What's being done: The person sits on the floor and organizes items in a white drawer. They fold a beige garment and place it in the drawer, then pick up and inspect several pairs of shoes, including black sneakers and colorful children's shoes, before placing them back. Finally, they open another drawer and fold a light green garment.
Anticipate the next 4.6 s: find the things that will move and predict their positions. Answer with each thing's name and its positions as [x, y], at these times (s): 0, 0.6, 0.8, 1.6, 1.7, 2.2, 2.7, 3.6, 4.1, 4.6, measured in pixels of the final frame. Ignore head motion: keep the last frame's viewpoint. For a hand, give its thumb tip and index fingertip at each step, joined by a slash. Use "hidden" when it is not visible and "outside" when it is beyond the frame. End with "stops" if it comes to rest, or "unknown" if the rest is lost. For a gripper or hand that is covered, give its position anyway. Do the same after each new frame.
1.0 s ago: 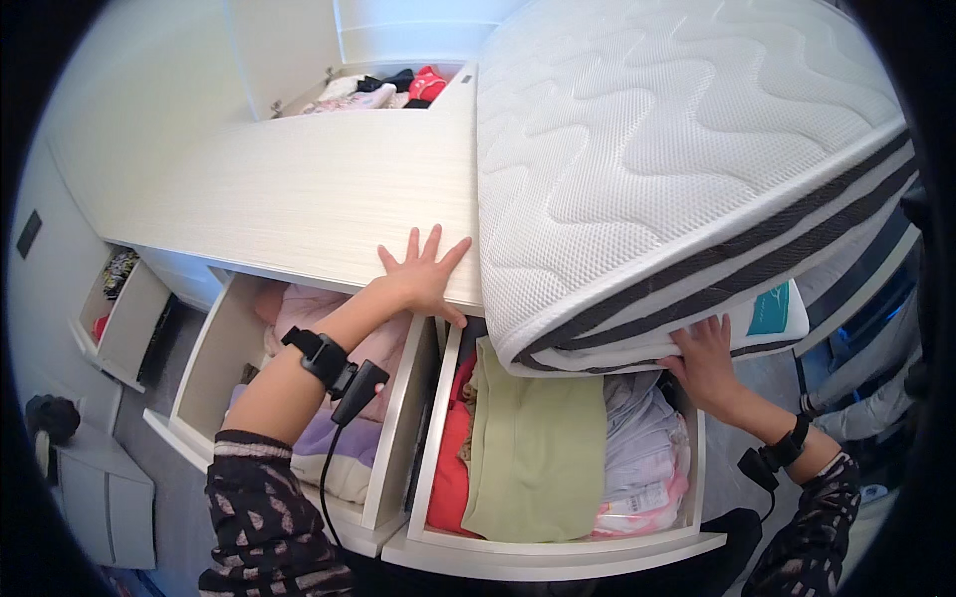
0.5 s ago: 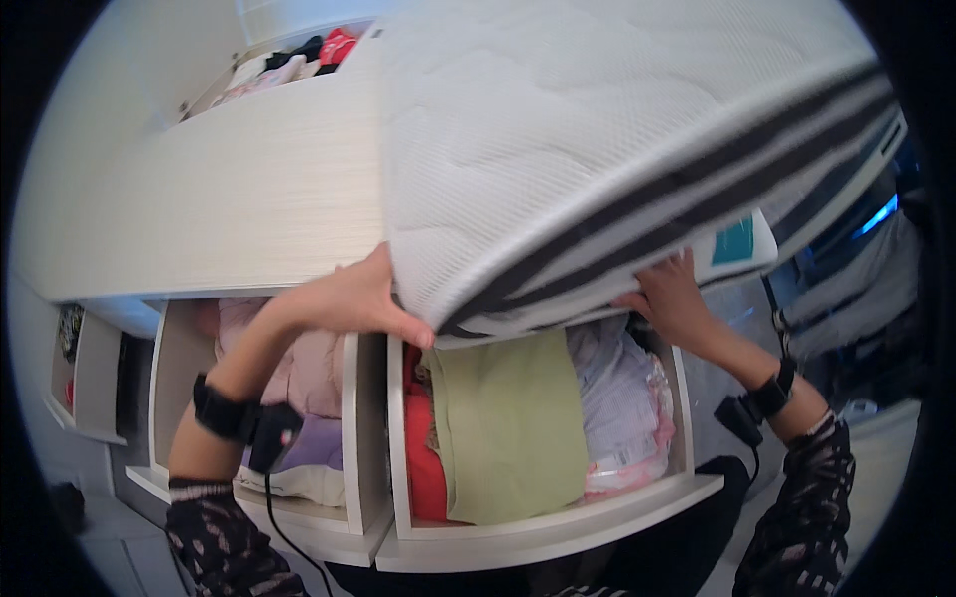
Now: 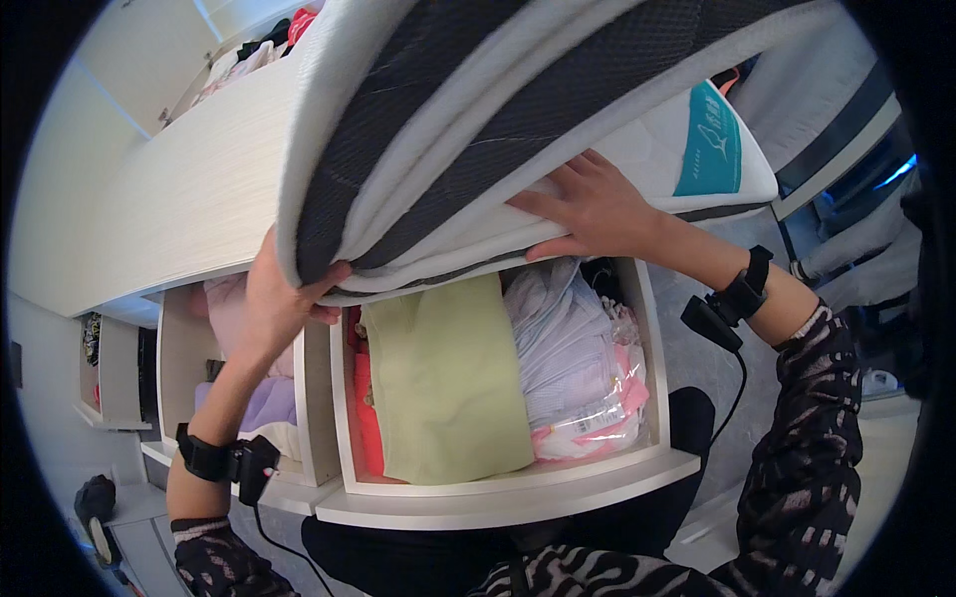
folded white mattress: [508, 119] [467, 121] [489, 113] [545, 102] [547, 107] [531, 136] [437, 128] stops
white wooden drawer: [500, 388] [500, 388] [500, 388] [500, 388] [500, 388] [505, 378] [504, 364] [507, 365] [494, 409] [497, 424]
left hand: [341, 268]/[311, 226] [431, 400]/[398, 381] [470, 466]/[446, 430] [422, 480]/[415, 472] [421, 481]/[415, 474] [437, 479]/[423, 473] [465, 468]/[436, 450] [478, 471]/[455, 437] [485, 516]/[462, 485] [474, 503]/[449, 493]
right hand: [534, 256]/[502, 191] [415, 234]/[380, 182] [436, 225]/[398, 177] [573, 209]/[549, 139] [573, 208]/[549, 139] [574, 194]/[552, 136] [631, 418]/[625, 355] [575, 486]/[581, 463] [579, 535]/[584, 513] [518, 482]/[528, 446]

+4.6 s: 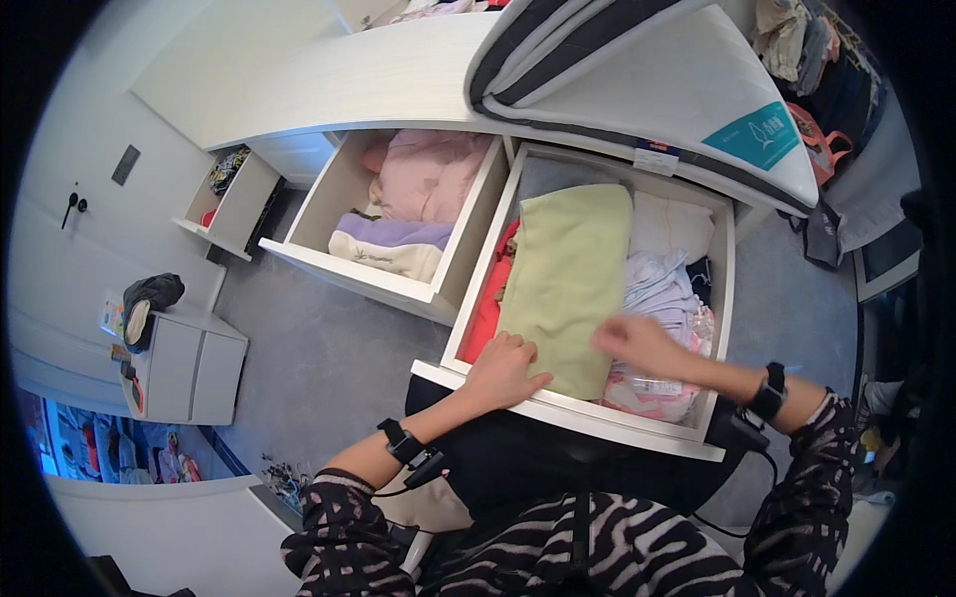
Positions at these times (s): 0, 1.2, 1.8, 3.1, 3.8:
folded light green garment bundle: [565, 287] [616, 303] [619, 315] [693, 319] [638, 342]
left hand: [546, 378]/[529, 362] [570, 333]/[555, 326] [572, 295]/[602, 307] [572, 304]/[593, 320] [568, 340]/[591, 318]
right hand: [598, 354]/[612, 341] [647, 305]/[645, 294] [594, 313]/[625, 299] [722, 283]/[703, 269] [671, 318]/[656, 288]

